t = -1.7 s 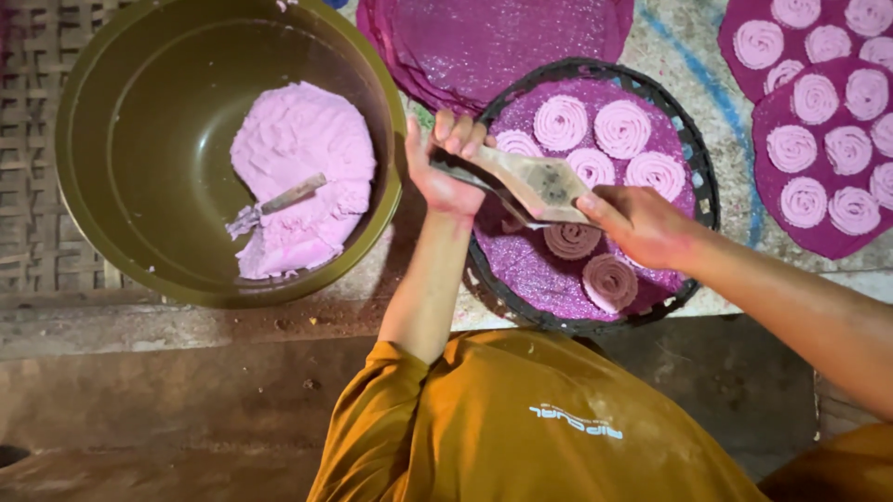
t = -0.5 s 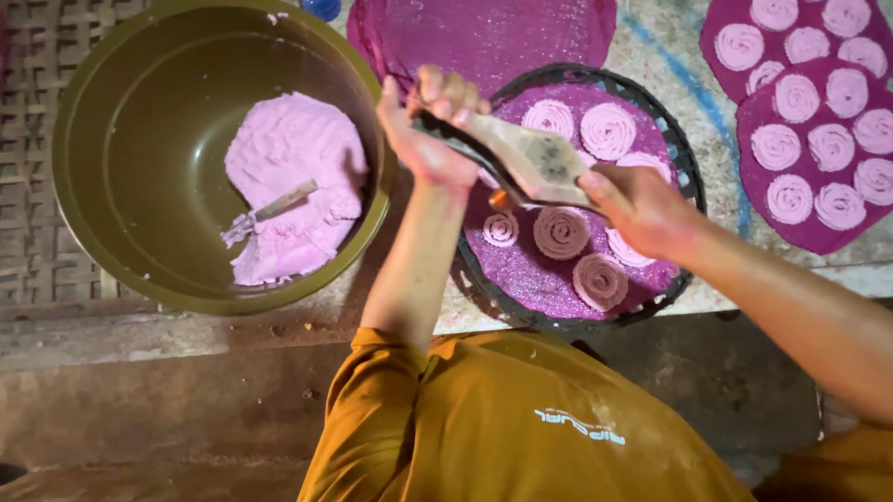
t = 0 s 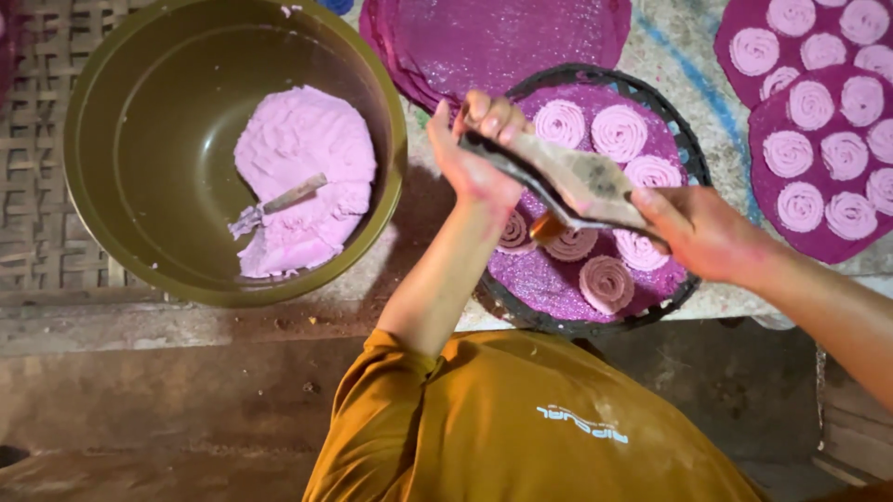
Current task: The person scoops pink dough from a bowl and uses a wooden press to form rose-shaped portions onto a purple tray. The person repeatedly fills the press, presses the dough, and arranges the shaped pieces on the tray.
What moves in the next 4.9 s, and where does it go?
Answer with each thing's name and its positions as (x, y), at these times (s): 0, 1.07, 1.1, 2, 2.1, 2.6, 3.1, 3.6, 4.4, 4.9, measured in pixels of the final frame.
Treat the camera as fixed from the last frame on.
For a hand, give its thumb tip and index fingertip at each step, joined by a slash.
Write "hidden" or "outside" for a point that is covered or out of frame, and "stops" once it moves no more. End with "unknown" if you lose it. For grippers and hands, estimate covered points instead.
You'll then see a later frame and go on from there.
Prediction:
wooden dough press with copper tube: (572, 188) (591, 187) (590, 184) (604, 220) (610, 218) (670, 191) (603, 173) (185, 426) (54, 282) outside
small flat spatula stick: (287, 198) (287, 198) (287, 198) (287, 198) (287, 198) (287, 198) (287, 198) (287, 198) (287, 198) (217, 189)
left hand: (441, 99)/(472, 123) (478, 66)/(507, 93) (475, 56)/(503, 85) (499, 72)/(527, 111) (497, 69)/(540, 105) (512, 261)/(503, 200) (265, 224)/(260, 187) (213, 388)/(227, 346) (14, 342)/(59, 305) outside
right hand: (638, 193)/(642, 228) (660, 199)/(660, 250) (659, 196)/(656, 246) (676, 244)/(630, 266) (681, 243)/(630, 258) (724, 232)/(663, 256) (647, 235)/(586, 238) (243, 440)/(218, 363) (156, 160)/(124, 167) (201, 186)/(201, 178)

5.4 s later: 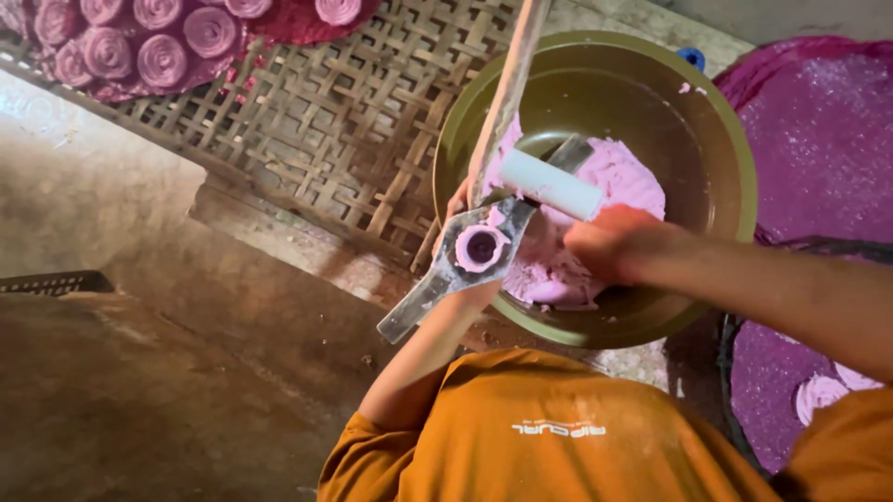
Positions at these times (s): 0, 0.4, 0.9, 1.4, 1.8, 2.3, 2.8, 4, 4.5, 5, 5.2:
wooden dough press with copper tube: (486, 220) (484, 200) (544, 226) (536, 224) (483, 198) (512, 192) (512, 153) outside outside outside outside
small flat spatula stick: (562, 255) (578, 282) (575, 216) (557, 227) (596, 213) (575, 222) (566, 207) (528, 223) stops
round black woven tray: (844, 370) (844, 370) (844, 370) (844, 370) (844, 370) (844, 370) (844, 370) (844, 370) (844, 370) (849, 369) outside
purple mesh sheet with pink dough roses: (830, 376) (830, 376) (830, 376) (830, 376) (830, 376) (830, 376) (830, 376) (830, 376) (830, 376) (839, 368) outside
left hand: (512, 211)/(492, 172) (519, 197)/(485, 153) (555, 260)/(549, 192) (540, 238)/(528, 173) (517, 219)/(504, 166) (522, 212)/(510, 157) (523, 201)/(514, 142) outside/(851, 454) outside (744, 333)/(728, 299) (812, 330)/(781, 287)
right hand: (583, 252)/(574, 250) (622, 306)/(605, 297) (648, 259)/(629, 239) (675, 298)/(661, 270) (756, 304)/(734, 275) (705, 308)/(672, 259) (614, 276)/(610, 246) outside outside outside outside

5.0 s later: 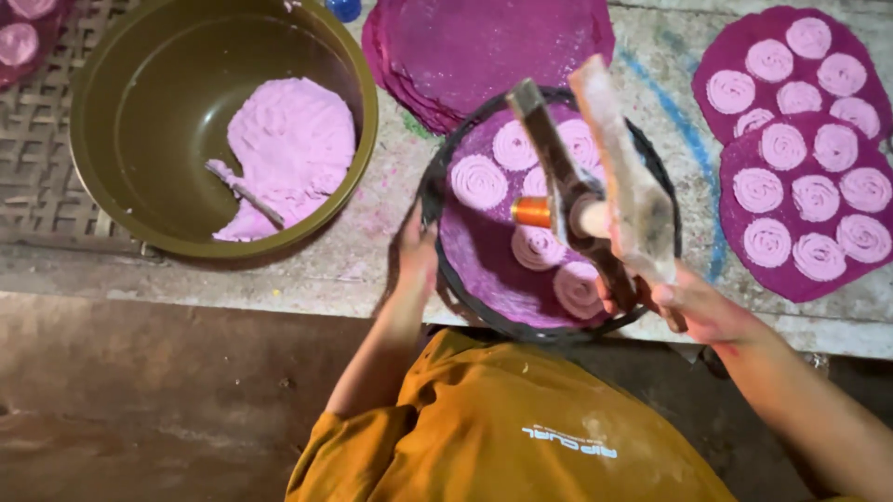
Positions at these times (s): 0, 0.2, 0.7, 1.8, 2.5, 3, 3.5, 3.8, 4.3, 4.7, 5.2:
wooden dough press with copper tube: (603, 216) (563, 214) (507, 208) (479, 186) (486, 176) (524, 209) (473, 169) (493, 217) (522, 180) (506, 164) (536, 154)
round black woven tray: (551, 215) (552, 206) (533, 186) stops
purple mesh sheet with pink dough roses: (547, 218) (549, 208) (530, 189) stops
left hand: (435, 221)/(422, 196) (426, 198)/(402, 170) (398, 147)/(411, 128) (346, 110)/(375, 110) (366, 83)/(391, 90) (409, 113)/(433, 110) (354, 72)/(372, 74) (387, 125)/(406, 127) (395, 43)/(434, 49) (392, 144)/(415, 127) (433, 230)/(433, 210)
right hand: (664, 286)/(606, 259) (635, 258)/(572, 270) (572, 226)/(563, 278) (540, 217)/(546, 250) (550, 209)/(560, 245) (593, 229)/(593, 275) (530, 194)/(532, 234) (559, 236)/(551, 278) (599, 223)/(571, 259) (585, 201)/(530, 225) (612, 200)/(554, 222)

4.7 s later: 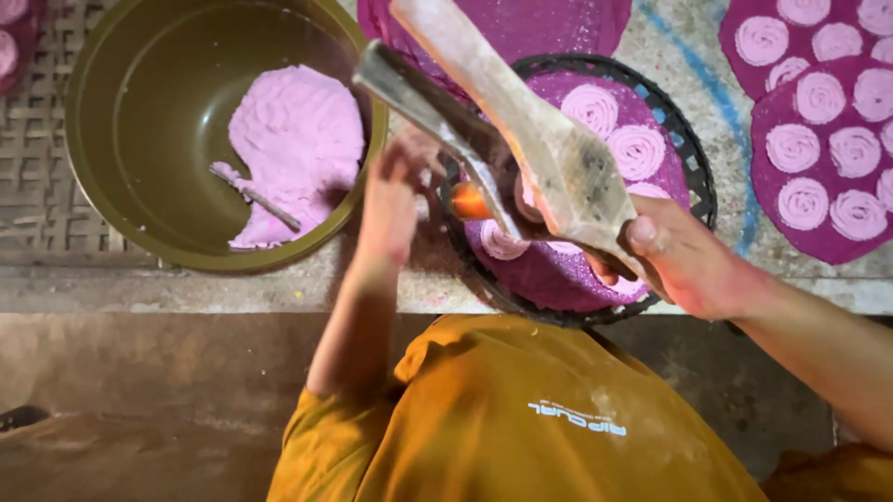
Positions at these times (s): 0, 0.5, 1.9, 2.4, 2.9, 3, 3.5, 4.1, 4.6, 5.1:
wooden dough press with copper tube: (547, 174) (577, 156) (706, 215) (704, 219) (703, 208) (706, 211) (712, 219) (692, 172) (506, 180) (455, 181)
round black woven tray: (580, 188) (580, 188) (580, 188) (580, 188) (580, 188) (580, 188) (580, 188) (539, 169) (538, 162) (538, 162)
purple mesh sheet with pink dough roses: (576, 192) (576, 192) (576, 192) (576, 192) (576, 192) (576, 192) (576, 192) (538, 174) (538, 164) (538, 164)
left hand: (413, 152)/(436, 130) (464, 238)/(462, 218) (518, 219)/(524, 198) (350, 156)/(331, 135) (464, 236)/(484, 209) (495, 262)/(520, 244) (495, 244)/(515, 223) (422, 230)/(418, 185) (376, 136)/(401, 98) (330, 124)/(362, 137)
right hand: (644, 217)/(575, 236) (670, 208)/(598, 225) (761, 288)/(670, 269) (756, 295)/(670, 267) (756, 287)/(672, 251) (758, 287)/(678, 253) (756, 296)/(691, 259) (747, 240)/(670, 219) (578, 198)/(563, 245) (502, 191)/(513, 202)

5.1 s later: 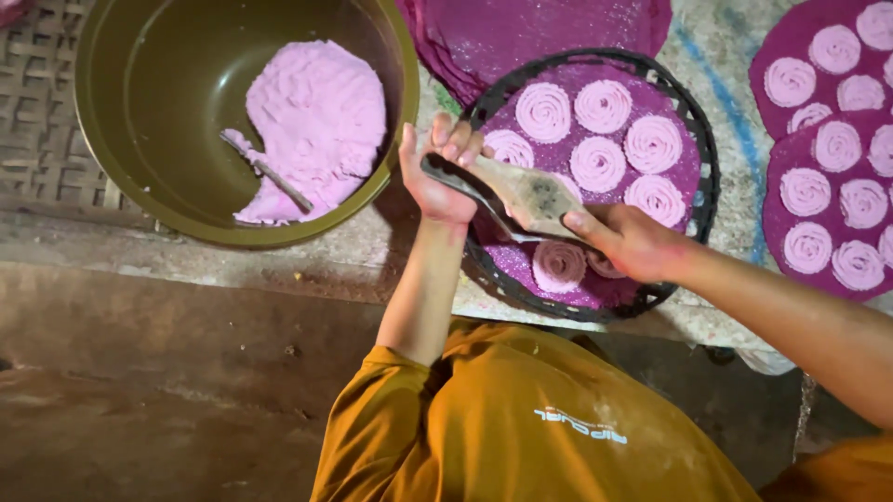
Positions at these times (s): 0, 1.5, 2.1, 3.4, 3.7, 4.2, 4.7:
wooden dough press with copper tube: (523, 198) (514, 191) (536, 167) (619, 149) (643, 151) (685, 200) (702, 223)
left hand: (409, 124)/(439, 142) (370, 104)/(410, 124) (407, 71)/(439, 97) (553, 187)/(558, 157) (540, 185)/(544, 161) (500, 214)/(497, 192) (490, 237)/(495, 212)
right hand: (572, 215)/(568, 224) (575, 208)/(571, 222) (588, 184)/(582, 199) (677, 181)/(667, 217) (701, 189)/(673, 215) (749, 258)/(682, 258) (754, 288)/(681, 281)

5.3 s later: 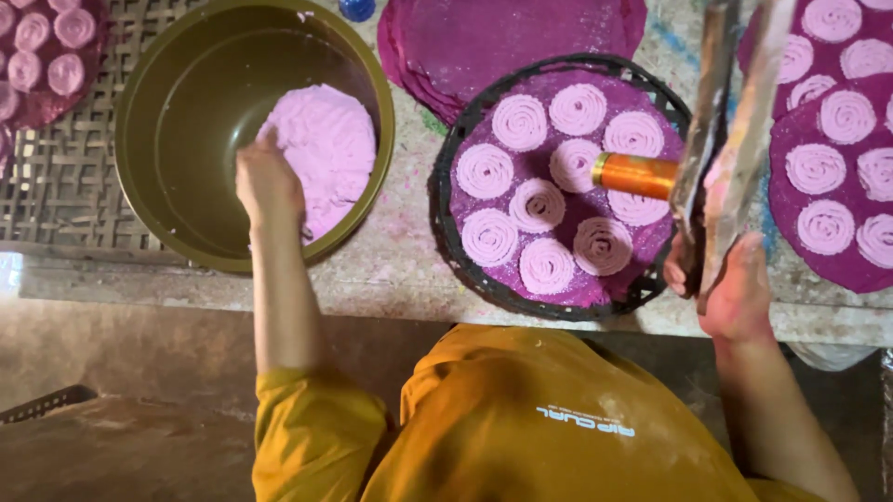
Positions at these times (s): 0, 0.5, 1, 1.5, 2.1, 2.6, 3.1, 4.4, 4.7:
wooden dough press with copper tube: (705, 174) (734, 183) (716, 168) outside (446, 35) stops
round black woven tray: (567, 185) (560, 182) (545, 172) (545, 172) (549, 206) (549, 207) (545, 217) (568, 226) (610, 210)
purple mesh sheet with pink dough roses: (567, 188) (557, 184) (543, 174) (543, 174) (547, 202) (549, 206) (548, 214) outside outside
left hand: (287, 166)/(277, 142) (448, 240)/(459, 199) (445, 251)/(457, 216) (402, 255)/(420, 222) (449, 170)/(450, 150) (459, 159)/(452, 154) (466, 148)/(462, 141) (755, 176)/(768, 164) (492, 225)/(488, 207)
right hand: (762, 243)/(687, 237) (784, 250)/(699, 249) (760, 230)/(683, 231) (454, 26)/(481, 9) (671, 169)/(675, 172) (657, 232)/(669, 233) (662, 227)/(668, 226) outside (724, 140)/(738, 125)

